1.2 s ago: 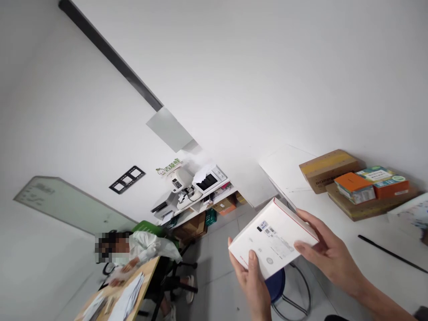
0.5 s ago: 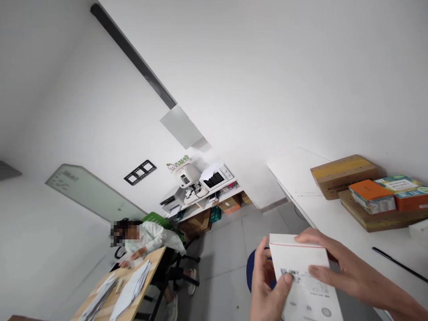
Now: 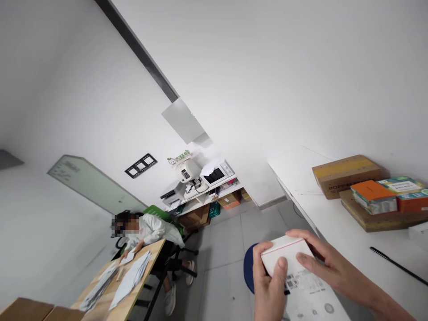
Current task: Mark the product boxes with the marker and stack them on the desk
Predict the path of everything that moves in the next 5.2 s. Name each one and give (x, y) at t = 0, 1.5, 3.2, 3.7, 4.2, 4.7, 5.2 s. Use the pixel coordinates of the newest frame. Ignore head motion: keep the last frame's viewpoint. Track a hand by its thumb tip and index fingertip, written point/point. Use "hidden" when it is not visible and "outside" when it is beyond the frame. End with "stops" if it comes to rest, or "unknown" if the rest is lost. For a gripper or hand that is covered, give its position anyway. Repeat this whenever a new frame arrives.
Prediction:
white product box with red trim: (304, 285) (296, 261) (303, 267) (311, 283) stops
long black marker pen: (401, 267) (401, 267) (380, 263) (353, 278) (366, 270) (353, 270) (352, 282)
left hand: (279, 258)/(272, 250) (284, 256)/(262, 232) (294, 261)/(267, 237) (302, 276)/(273, 243) (302, 285)/(274, 245) (303, 284)/(277, 245) (306, 281)/(276, 244)
right hand: (297, 250)/(286, 237) (295, 234)/(291, 210) (359, 256)/(342, 246) (299, 253)/(292, 251) (313, 242)/(303, 229) (307, 245)/(295, 234) (297, 254)/(292, 256)

